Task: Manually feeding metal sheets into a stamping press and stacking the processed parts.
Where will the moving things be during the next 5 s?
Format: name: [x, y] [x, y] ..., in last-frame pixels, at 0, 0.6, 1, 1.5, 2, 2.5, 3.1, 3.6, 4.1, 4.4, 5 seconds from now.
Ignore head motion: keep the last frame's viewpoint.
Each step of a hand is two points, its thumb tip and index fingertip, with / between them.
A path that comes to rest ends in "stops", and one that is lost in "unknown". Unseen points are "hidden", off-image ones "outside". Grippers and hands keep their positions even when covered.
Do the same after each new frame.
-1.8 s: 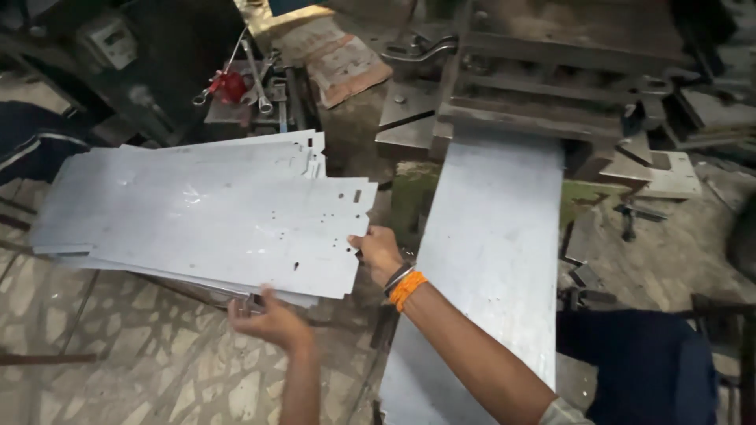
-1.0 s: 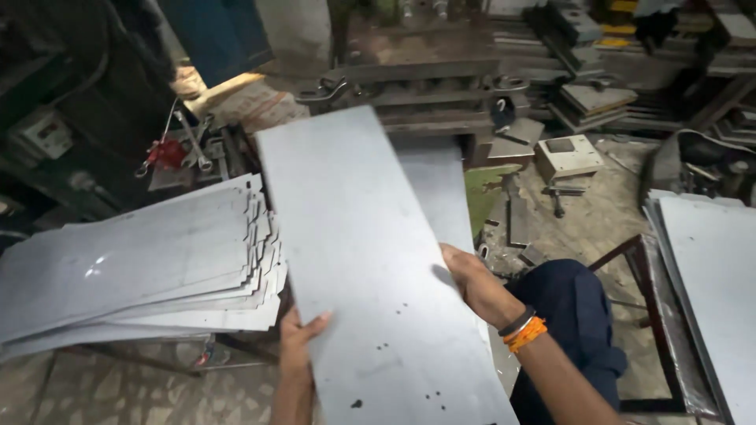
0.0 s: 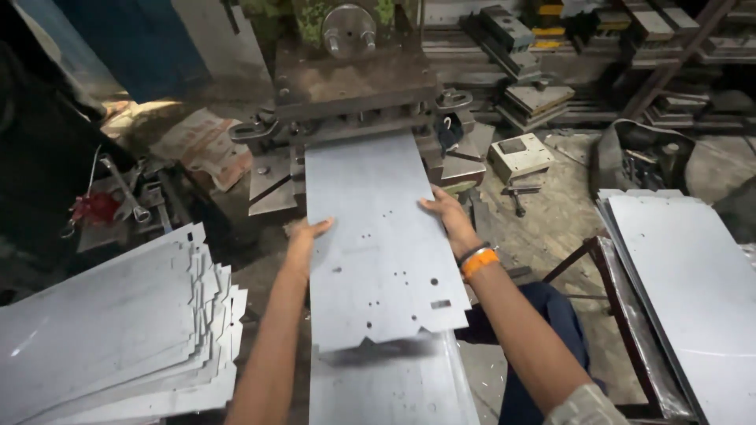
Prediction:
punched grey metal sheet: [376, 213] [372, 188] [371, 189] [369, 190] [371, 188] [374, 189] [382, 314] [380, 310] [312, 317] stops
punched grey metal sheet: hidden hidden hidden hidden hidden hidden hidden hidden outside outside [39, 380]
left hand: [332, 220]/[322, 212] [332, 197]/[325, 192] [334, 196]/[327, 191] [337, 195]/[324, 195] [334, 194]/[322, 192] [341, 193]/[325, 196] [340, 356]/[340, 343] [338, 322]/[330, 304] [237, 316]/[234, 309] [147, 292]/[118, 287] [148, 407]/outside
right hand: [423, 202]/[423, 185] [416, 176]/[418, 166] [415, 176]/[418, 167] [412, 176]/[417, 170] [412, 176]/[417, 170] [413, 175]/[419, 168] [454, 332]/[455, 309] [440, 301]/[442, 277] [367, 293]/[364, 278] [280, 319]/[279, 309] [239, 338]/[241, 339]

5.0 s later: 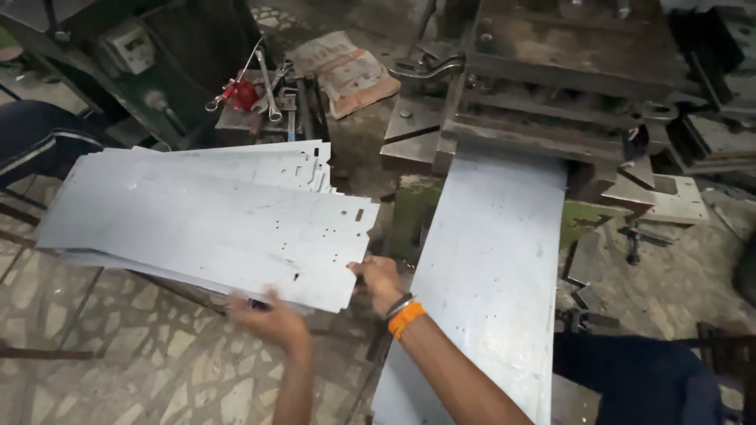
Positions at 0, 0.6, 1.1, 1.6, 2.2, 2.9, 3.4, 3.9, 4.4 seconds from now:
punched grey metal sheet: [213, 230] [346, 293] [579, 317] [595, 312] [560, 188] [557, 176] [558, 176] [555, 175] [559, 204]
left hand: [272, 291]/[230, 297] [288, 321]/[286, 300] [464, 306]/[464, 279] [478, 303]/[473, 273] [482, 174]/[472, 158] [487, 163]/[476, 153] [492, 162]/[478, 154] [491, 160]/[477, 155] [486, 195]/[465, 185]
right hand: [352, 266]/[353, 268] [503, 302]/[472, 292] [592, 323]/[581, 313] [606, 324]/[601, 304] [593, 180]/[596, 169] [583, 169]/[588, 163] [583, 168]/[587, 164] [582, 168]/[584, 163] [588, 200]/[603, 188]

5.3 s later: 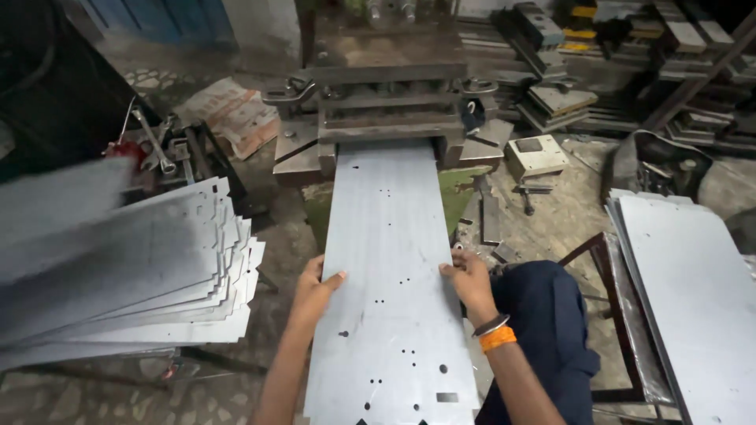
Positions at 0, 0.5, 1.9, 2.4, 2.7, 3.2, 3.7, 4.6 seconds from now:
punched grey metal sheet: [47, 213] [47, 213] [177, 330] [363, 266] [418, 243] [390, 176] [394, 158] [392, 162]
left hand: [344, 277]/[332, 259] [242, 278]/[236, 261] [145, 384]/[150, 381] [329, 301]/[327, 287] [374, 267]/[374, 253] [351, 183]/[339, 168] [350, 161]/[343, 158] [352, 162]/[344, 157]
right hand: [440, 267]/[447, 254] [323, 273]/[315, 260] [345, 286]/[330, 286] [424, 266]/[420, 244] [468, 247]/[470, 234] [433, 173]/[436, 161] [433, 147]/[436, 142] [436, 149]/[439, 146]

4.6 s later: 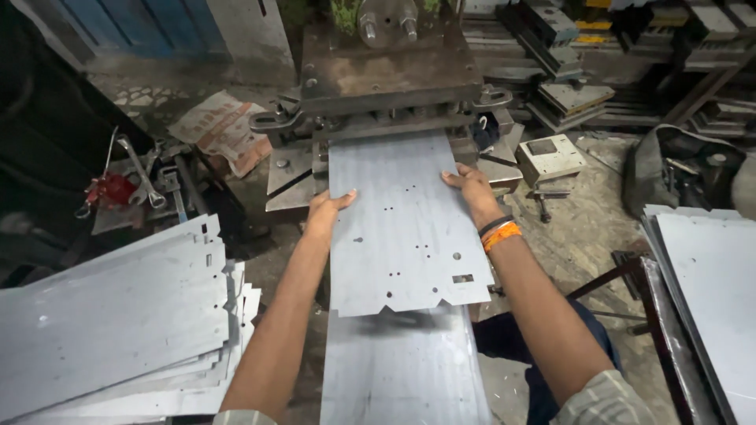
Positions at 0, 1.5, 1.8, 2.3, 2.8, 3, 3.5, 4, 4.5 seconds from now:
punched grey metal sheet: [398, 197] [397, 192] [396, 192] [394, 238] [408, 341] [409, 336] [373, 307] stops
punched grey metal sheet: hidden hidden hidden hidden [89, 361] [89, 361] [89, 361] [8, 363] [53, 398]
left hand: [354, 196]/[345, 189] [357, 195]/[348, 188] [357, 195]/[348, 189] [356, 241]/[336, 227] [356, 405]/[349, 365] [356, 406]/[348, 363] [299, 337]/[277, 309] [212, 311]/[175, 308] outside/[93, 415]
right hand: [447, 174]/[451, 169] [443, 175]/[448, 170] [439, 175]/[445, 167] [444, 219]/[455, 201] [477, 375]/[480, 340] [478, 374]/[476, 342] [444, 312]/[448, 292] [259, 315]/[270, 304] [228, 360]/[228, 361]

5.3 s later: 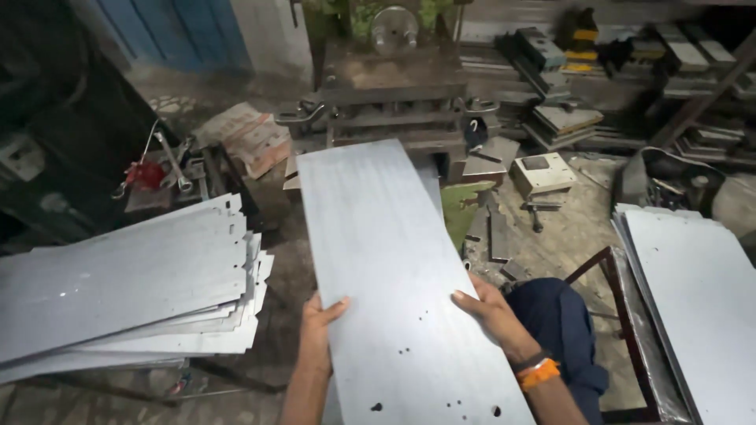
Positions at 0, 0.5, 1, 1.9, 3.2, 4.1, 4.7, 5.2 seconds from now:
punched grey metal sheet: [396, 289] [420, 250] [410, 190] [411, 190] [406, 194] [420, 315] [382, 289] [382, 289]
left hand: [344, 306]/[345, 294] [348, 245]/[351, 240] [359, 190]/[349, 185] [362, 189]/[355, 184] [361, 191]/[352, 188] [365, 355]/[354, 340] [329, 307]/[303, 279] [189, 271]/[164, 263]
right hand: [456, 300]/[445, 271] [462, 243]/[467, 233] [443, 182]/[446, 174] [442, 176]/[446, 170] [444, 177]/[448, 171] [475, 346]/[473, 325] [444, 297]/[464, 272] [287, 308]/[283, 298]

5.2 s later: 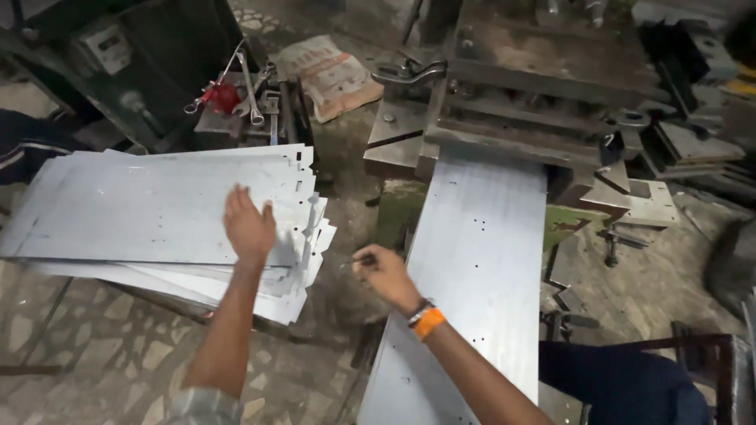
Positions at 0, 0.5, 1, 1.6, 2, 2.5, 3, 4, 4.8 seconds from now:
punched grey metal sheet: [159, 210] [210, 225] [272, 232] [440, 287] [527, 296] [527, 247] [526, 179] [523, 177] [514, 176]
left hand: [269, 204]/[247, 189] [316, 240]/[297, 226] [263, 265]/[258, 255] [370, 320]/[367, 298] [457, 318]/[455, 286] [457, 248]/[455, 225] [468, 165]/[457, 154] [464, 165]/[456, 155] [461, 163]/[451, 157]
right hand: [358, 272]/[355, 260] [327, 255]/[338, 258] [400, 252]/[389, 262] [514, 312]/[535, 335] [586, 339]/[585, 305] [579, 281]/[578, 264] [573, 188]/[574, 183] [573, 186]/[573, 182] [563, 187]/[576, 179]

